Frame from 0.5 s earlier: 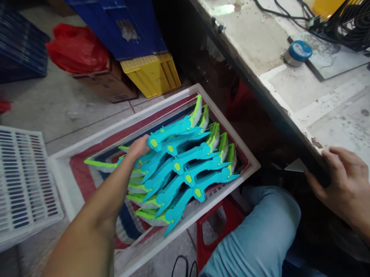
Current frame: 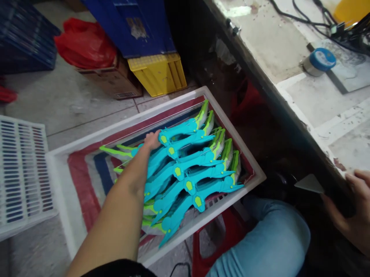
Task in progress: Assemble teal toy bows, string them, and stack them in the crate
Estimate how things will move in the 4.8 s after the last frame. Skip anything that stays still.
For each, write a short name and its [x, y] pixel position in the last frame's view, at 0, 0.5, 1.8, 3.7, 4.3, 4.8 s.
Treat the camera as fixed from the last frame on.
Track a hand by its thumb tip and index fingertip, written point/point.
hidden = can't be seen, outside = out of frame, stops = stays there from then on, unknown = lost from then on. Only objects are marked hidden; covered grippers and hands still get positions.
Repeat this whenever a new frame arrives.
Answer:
left hand: [164, 143]/[160, 131] [158, 143]/[152, 132] outside outside unknown

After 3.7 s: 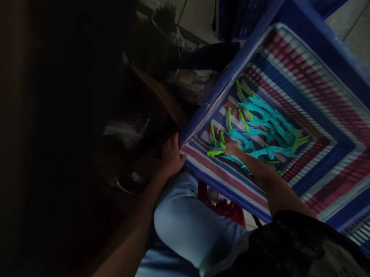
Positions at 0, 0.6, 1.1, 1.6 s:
right hand: [223, 152]/[225, 148] outside/[226, 247] outside outside

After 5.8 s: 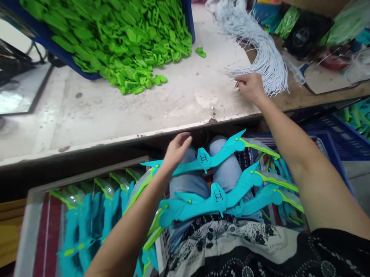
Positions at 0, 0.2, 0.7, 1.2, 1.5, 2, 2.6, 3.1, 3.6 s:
small green plastic cap: hidden hidden hidden hidden hidden hidden [161, 104] [204, 161] [203, 161]
white bow string: [238, 80] [262, 95] [286, 122] [280, 103] [249, 76] hidden hidden hidden hidden
left hand: [195, 141]/[193, 135] [204, 155]/[198, 143] [209, 156]/[199, 144] [211, 156]/[204, 146] [152, 107]/[153, 107] [148, 87]/[145, 85] [163, 105]/[162, 100] [194, 152]/[195, 149] [204, 156]/[201, 158]
right hand: [234, 80]/[231, 81] [261, 95]/[260, 93] [291, 143]/[293, 146] [277, 93]/[281, 95] [250, 73]/[249, 76] [203, 77]/[203, 78] [157, 109]/[156, 104] [201, 158]/[204, 157] [203, 158]/[207, 160]

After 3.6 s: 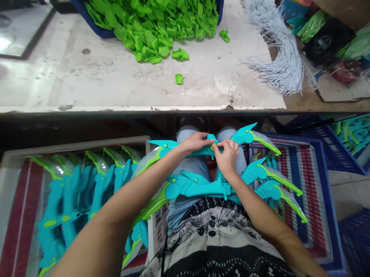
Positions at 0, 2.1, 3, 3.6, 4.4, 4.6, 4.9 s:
teal toy bow with green tips: [212, 145] [211, 141] [224, 143] [224, 141] outside outside [208, 134]
small green plastic cap: [213, 146] hidden hidden hidden hidden hidden [213, 131]
small green plastic cap: [179, 78] hidden [226, 144] hidden hidden hidden hidden
left hand: [218, 141]/[212, 143] [217, 141]/[209, 141] [230, 136]/[221, 144] [228, 143]/[215, 142] unknown
right hand: [214, 143]/[216, 147] [185, 81]/[186, 85] [226, 142]/[228, 144] [221, 145]/[231, 134] [264, 120]/[335, 69] [227, 114]/[248, 66] [243, 134]/[236, 129]

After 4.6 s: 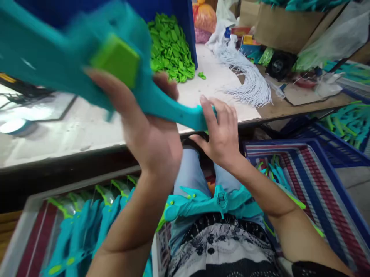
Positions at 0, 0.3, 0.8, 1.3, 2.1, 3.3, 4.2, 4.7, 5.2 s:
teal toy bow with green tips: [116, 65] [201, 150] [209, 157] [208, 160] [208, 160] [197, 159] [202, 159] [210, 156] [210, 152]
small green plastic cap: [116, 63] [201, 147] [212, 155] [209, 154] hidden [199, 158] [207, 156] [211, 155] hidden
white bow string: hidden hidden [250, 91] [254, 102] [255, 124] [281, 136] [271, 152] [233, 164] [180, 171]
left hand: [107, 90]/[142, 62] [215, 159]/[222, 161] [213, 165]/[213, 149] [211, 120]/[209, 113] [259, 116]/[256, 120] [268, 157]/[268, 156] [241, 146]/[236, 152] [193, 159]/[193, 159] [178, 169]/[181, 173]
right hand: [195, 132]/[199, 101] [228, 145]/[221, 142] [246, 94]/[247, 91] [255, 103]/[251, 101] [255, 129]/[251, 130] [279, 149]/[278, 153] [271, 157]/[272, 146] [258, 147]/[260, 139] [202, 160]/[191, 154]

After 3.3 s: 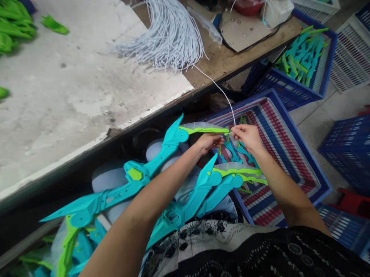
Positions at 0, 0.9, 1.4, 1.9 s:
teal toy bow with green tips: [135, 175] [144, 171] [150, 165] [149, 159]
small green plastic cap: [135, 175] [147, 165] [153, 161] hidden
white bow string: [230, 106] [218, 137] [163, 184] outside
left hand: [223, 137]/[223, 135] [166, 154]/[164, 162] [8, 274]/[40, 246] outside
right hand: [229, 128]/[231, 131] [226, 137]/[224, 121] [202, 136]/[202, 122] [132, 182]/[112, 179]

